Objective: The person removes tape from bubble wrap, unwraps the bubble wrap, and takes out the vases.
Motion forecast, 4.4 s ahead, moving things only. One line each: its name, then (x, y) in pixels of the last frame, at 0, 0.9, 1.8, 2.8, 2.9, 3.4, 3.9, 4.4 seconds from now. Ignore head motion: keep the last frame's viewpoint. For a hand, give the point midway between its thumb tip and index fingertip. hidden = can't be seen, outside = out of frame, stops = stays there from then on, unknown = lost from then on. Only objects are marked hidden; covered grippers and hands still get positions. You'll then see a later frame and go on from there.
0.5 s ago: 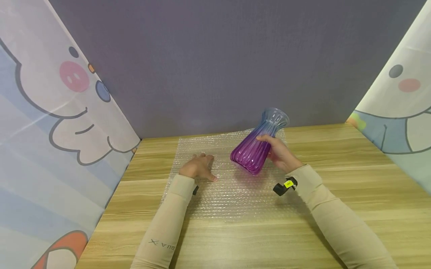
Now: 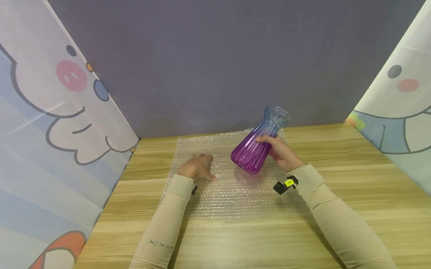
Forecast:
purple and blue glass vase: (261, 140) (265, 136) (278, 128) (290, 123) (291, 123) (293, 122) (296, 122) (301, 120)
right hand: (261, 137) (265, 133) (281, 123) (291, 118) (292, 117) (294, 117) (297, 119) (301, 119)

